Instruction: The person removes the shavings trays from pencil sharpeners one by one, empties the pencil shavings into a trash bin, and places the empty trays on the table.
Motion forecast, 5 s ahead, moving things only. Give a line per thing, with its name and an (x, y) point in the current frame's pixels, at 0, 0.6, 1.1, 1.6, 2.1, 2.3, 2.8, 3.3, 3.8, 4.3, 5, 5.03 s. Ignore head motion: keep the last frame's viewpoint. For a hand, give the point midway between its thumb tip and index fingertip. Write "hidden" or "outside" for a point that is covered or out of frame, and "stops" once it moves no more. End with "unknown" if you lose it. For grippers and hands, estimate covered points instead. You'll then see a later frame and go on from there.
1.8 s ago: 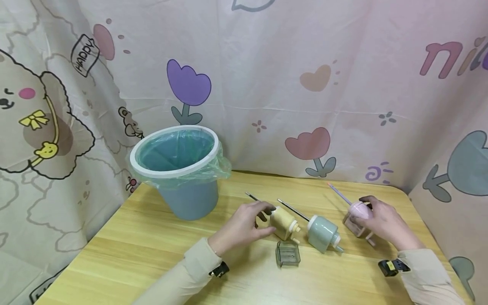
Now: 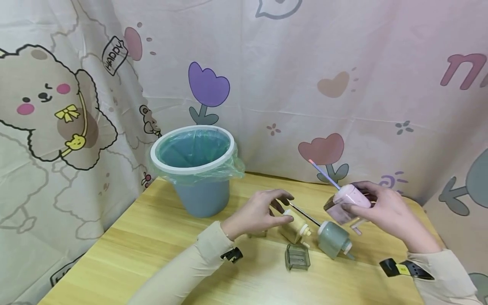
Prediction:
pink pencil sharpener with purple pencil: (349, 202) (332, 203) (322, 205) (315, 206) (310, 209) (308, 210) (306, 207) (303, 201) stops
clear pinkish-brown shavings tray: (336, 210) (318, 213) (309, 217) (305, 220) (299, 222) (298, 223) (296, 221) (294, 217) stops
right hand: (345, 197) (325, 200) (313, 201) (305, 204) (300, 208) (298, 210) (296, 206) stops

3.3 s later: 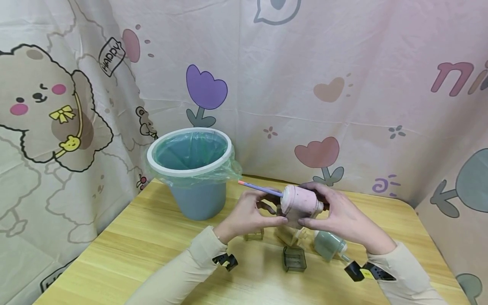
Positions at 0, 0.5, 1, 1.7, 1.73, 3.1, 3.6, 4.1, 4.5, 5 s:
pink pencil sharpener with purple pencil: (300, 203) (300, 204) (301, 203) (299, 204) (299, 204) (337, 199) (350, 205) (358, 213) (362, 218) (365, 220)
clear pinkish-brown shavings tray: (291, 219) (292, 219) (293, 219) (290, 219) (290, 219) (275, 205) (272, 204) (270, 203) (267, 201) (264, 200)
left hand: (284, 212) (284, 212) (284, 211) (281, 211) (281, 211) (263, 207) (261, 206) (258, 205) (255, 204) (253, 202)
right hand: (296, 206) (297, 206) (297, 206) (295, 207) (296, 207) (334, 201) (347, 206) (357, 214) (361, 219) (363, 222)

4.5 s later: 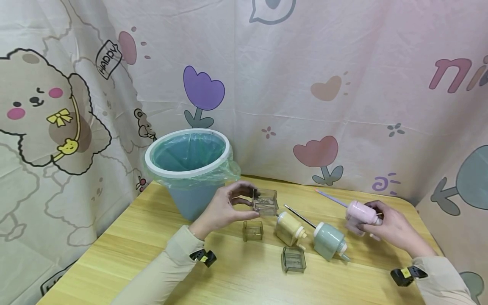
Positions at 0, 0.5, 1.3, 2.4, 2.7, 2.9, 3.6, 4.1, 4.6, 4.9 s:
clear pinkish-brown shavings tray: (265, 202) (262, 200) (261, 199) (239, 178) (221, 166) (209, 158) (186, 144) (179, 143) (179, 144) (183, 145)
left hand: (253, 204) (251, 202) (249, 201) (226, 179) (206, 167) (194, 159) (173, 146) (168, 143) (170, 142) (174, 143)
right hand: (360, 218) (363, 221) (365, 225) (315, 187) (283, 177) (265, 171) (223, 154) (217, 154) stops

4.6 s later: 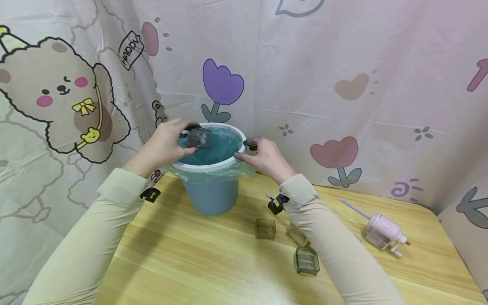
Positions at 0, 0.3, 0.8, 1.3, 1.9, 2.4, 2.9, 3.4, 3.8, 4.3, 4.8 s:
clear pinkish-brown shavings tray: (198, 138) (202, 139) (201, 142) hidden hidden (206, 140) (214, 141) (240, 144) (268, 153) (294, 169) (312, 184)
left hand: (189, 137) (193, 138) (197, 139) (195, 140) (196, 142) (195, 143) (206, 141) (231, 144) (259, 153) (288, 169) (306, 184)
right hand: (235, 148) (234, 148) (235, 148) (234, 148) (234, 148) (235, 149) (249, 153) (275, 159) (300, 166) (328, 177) (352, 191)

